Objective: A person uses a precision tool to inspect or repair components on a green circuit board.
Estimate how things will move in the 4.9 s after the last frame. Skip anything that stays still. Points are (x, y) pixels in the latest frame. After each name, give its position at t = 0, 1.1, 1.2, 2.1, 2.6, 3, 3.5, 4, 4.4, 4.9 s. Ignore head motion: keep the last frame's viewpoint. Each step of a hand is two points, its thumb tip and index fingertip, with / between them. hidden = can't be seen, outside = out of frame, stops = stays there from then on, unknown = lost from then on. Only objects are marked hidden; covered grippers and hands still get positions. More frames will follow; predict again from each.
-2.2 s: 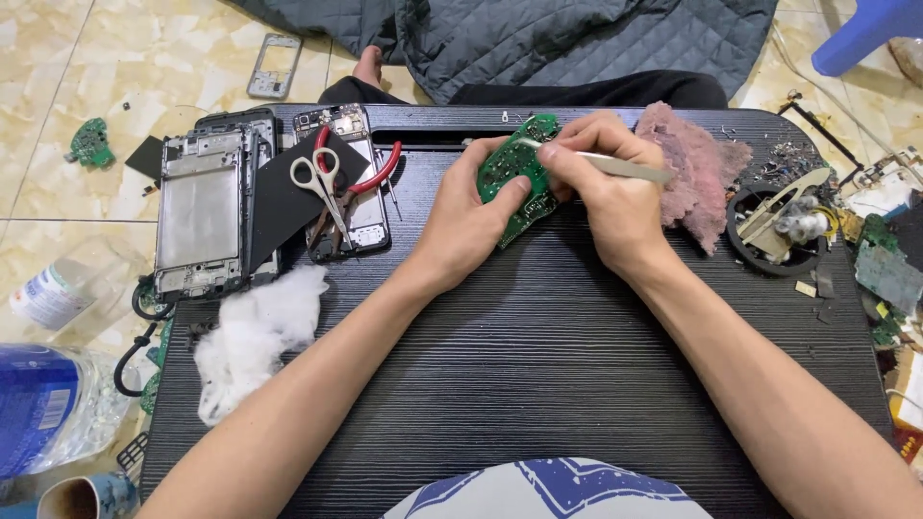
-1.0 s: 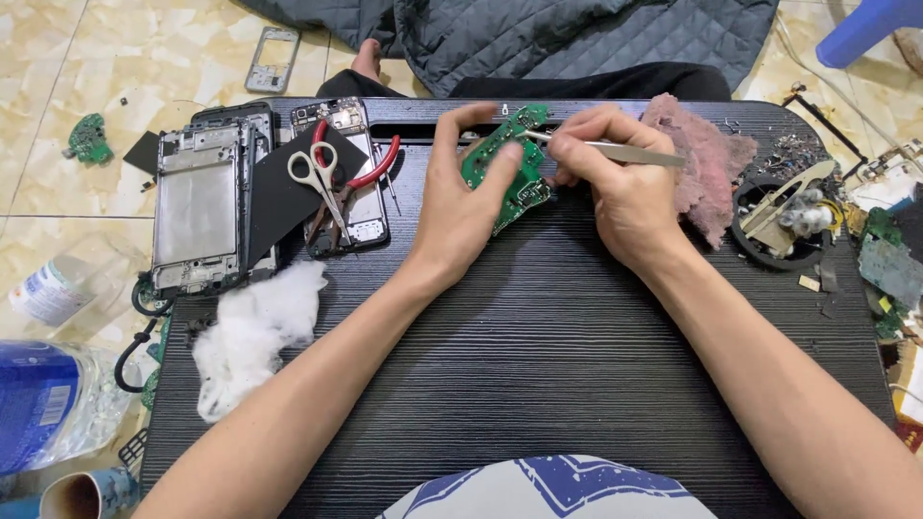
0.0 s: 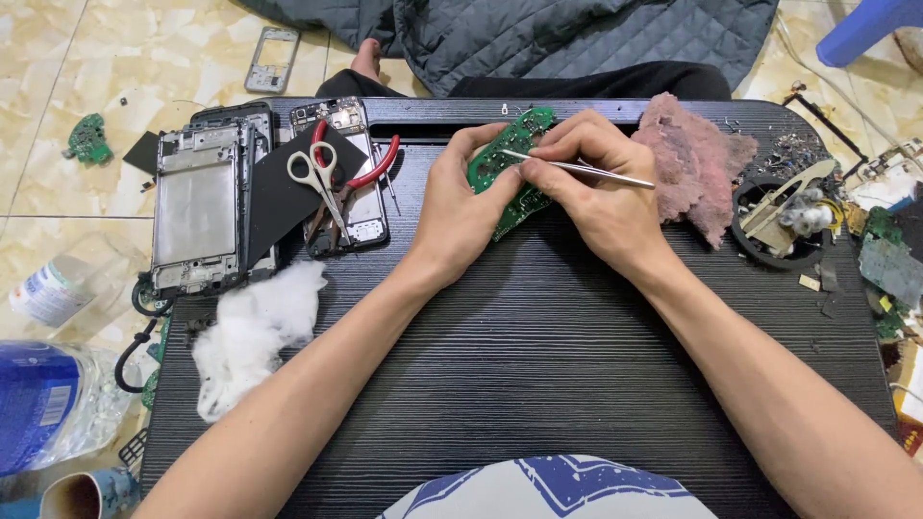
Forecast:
metal tweezers: (578, 169) (580, 169) (587, 165) (596, 156) (593, 159) (597, 155) (586, 163) (579, 168) (580, 166) (568, 172)
right hand: (519, 166)/(532, 157) (526, 164)/(540, 159) (528, 161)/(543, 160) (539, 148)/(551, 155) (532, 157)/(544, 158) (537, 149)/(550, 154) (530, 157)/(544, 155) (521, 166)/(537, 165) (523, 167)/(539, 166) (511, 177)/(525, 171)

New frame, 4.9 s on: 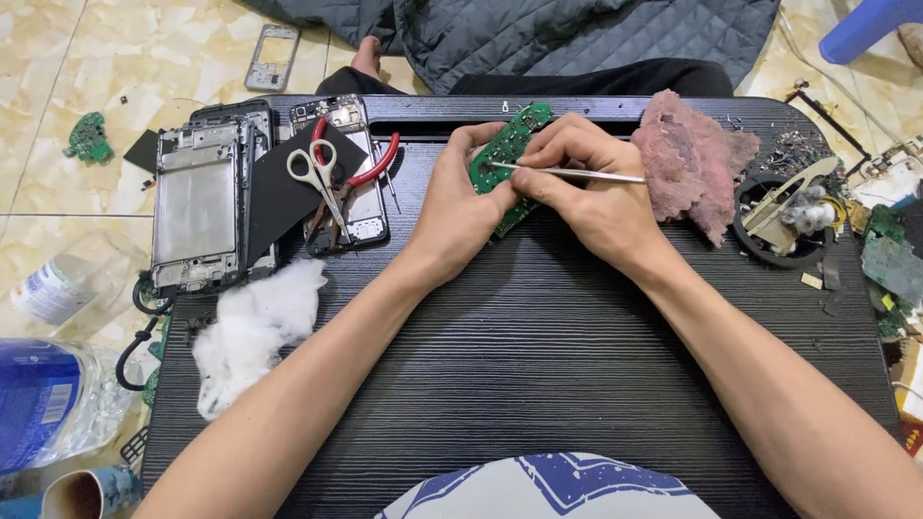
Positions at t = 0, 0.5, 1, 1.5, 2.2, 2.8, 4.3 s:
metal tweezers: (568, 172) (571, 170) (574, 169) (579, 164) (586, 158) (592, 159) (595, 152)
right hand: (511, 176)/(525, 171) (515, 172)/(527, 168) (520, 174)/(534, 169) (521, 169)/(536, 171) (528, 158)/(544, 160) (535, 155)/(549, 157) (539, 148)/(553, 154)

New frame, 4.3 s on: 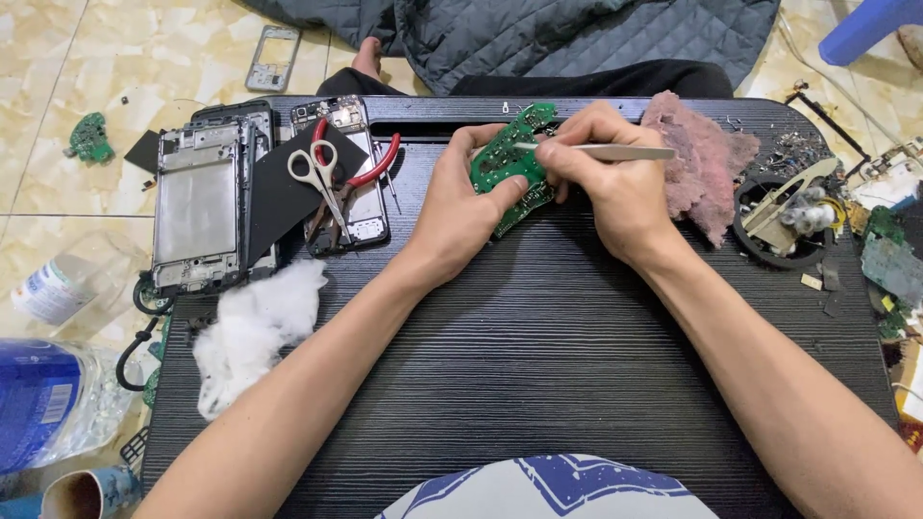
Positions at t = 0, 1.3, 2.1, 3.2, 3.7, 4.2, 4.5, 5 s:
metal tweezers: (596, 151) (599, 150) (594, 150) (595, 148) (596, 148) (618, 137) (598, 142) (621, 136)
left hand: (520, 186)/(501, 134) (522, 183)/(504, 133) (523, 184)/(509, 135) (520, 183)/(507, 135) (522, 186)/(506, 136) (518, 183)/(508, 138) (522, 170)/(511, 142) (531, 167)/(529, 128)
right hand: (539, 147)/(553, 154) (543, 145)/(557, 154) (539, 141)/(552, 148) (539, 144)/(553, 148) (545, 145)/(555, 148) (572, 129)/(581, 127) (564, 143)/(571, 129) (574, 131)/(584, 118)

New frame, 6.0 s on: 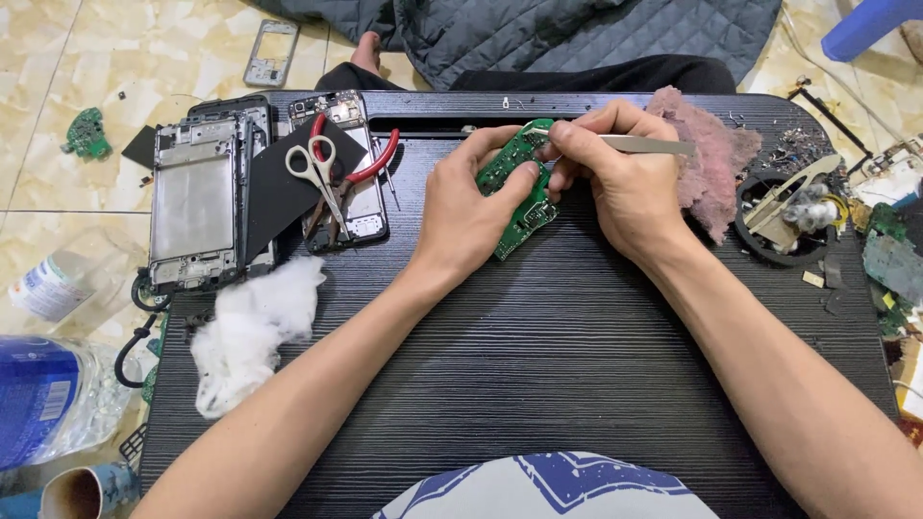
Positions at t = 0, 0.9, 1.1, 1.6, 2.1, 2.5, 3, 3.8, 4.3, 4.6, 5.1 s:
metal tweezers: (613, 143) (623, 136) (620, 138) (622, 137) (631, 139) (632, 142) (627, 145) (622, 149) (608, 161) stops
left hand: (530, 170)/(523, 131) (529, 176)/(526, 138) (528, 175)/(525, 138) (531, 179)/(531, 141) (532, 193)/(548, 153) (533, 194)/(546, 154) (532, 192)/(543, 151) (530, 184)/(536, 143) (522, 180)/(527, 144) (526, 177)/(527, 137) (523, 177)/(518, 142)
right hand: (558, 123)/(579, 137) (577, 120)/(589, 133) (572, 126)/(583, 135) (574, 127)/(588, 133) (576, 135)/(603, 148) (573, 138)/(604, 149) (572, 139)/(601, 153) (566, 137)/(594, 147) (546, 146)/(572, 153) (558, 135)/(583, 143) (552, 137)/(578, 144)

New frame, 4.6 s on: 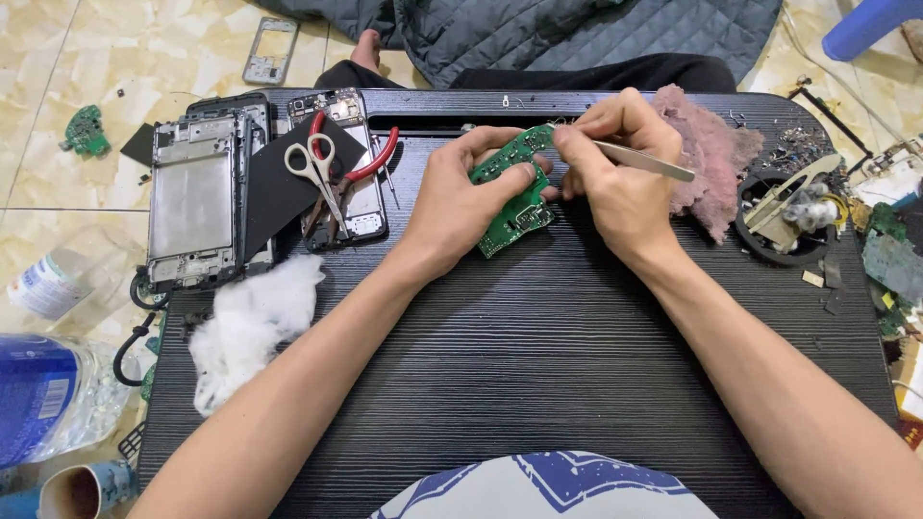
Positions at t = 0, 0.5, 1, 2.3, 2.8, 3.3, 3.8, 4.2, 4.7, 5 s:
metal tweezers: (617, 153) (613, 159) (612, 160) (600, 164) (603, 156) (595, 159) (597, 156) (583, 162) (591, 159) (594, 158)
left hand: (527, 176)/(528, 136) (524, 176)/(519, 141) (529, 176)/(529, 126) (529, 178)/(526, 127) (518, 169)/(513, 122) stops
right hand: (559, 134)/(585, 142) (554, 136)/(579, 143) (558, 128)/(576, 138) (540, 145)/(557, 150) (544, 154)/(571, 143) (536, 141)/(555, 146) (541, 136)/(556, 140) (529, 151)/(547, 149) (532, 150)/(551, 147) (537, 148)/(553, 146)

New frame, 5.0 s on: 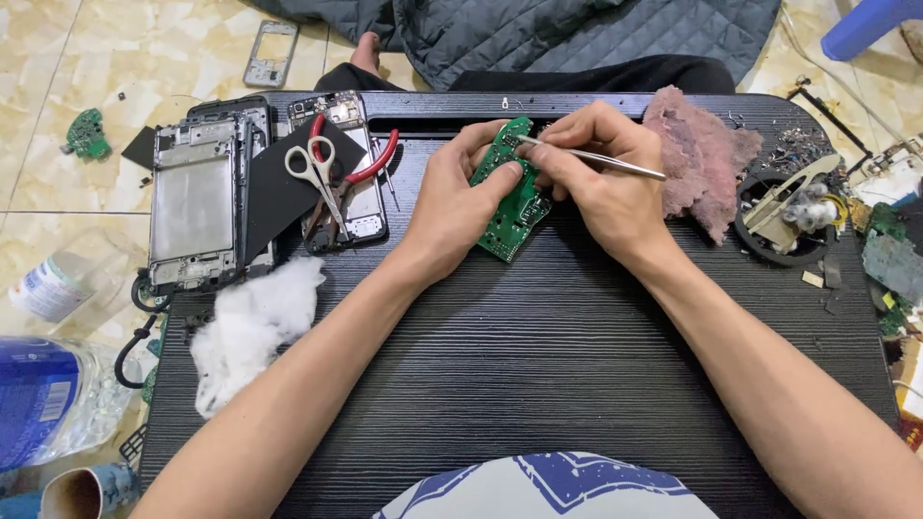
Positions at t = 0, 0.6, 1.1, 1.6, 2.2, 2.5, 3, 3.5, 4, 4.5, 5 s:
right hand: (535, 148)/(550, 147) (533, 154)/(549, 152) (535, 149)/(550, 148) (538, 141)/(554, 141) (544, 140)/(557, 138) (547, 145)/(570, 144) (546, 149)/(563, 148) (536, 151)/(554, 153) (540, 148)/(561, 150) stops

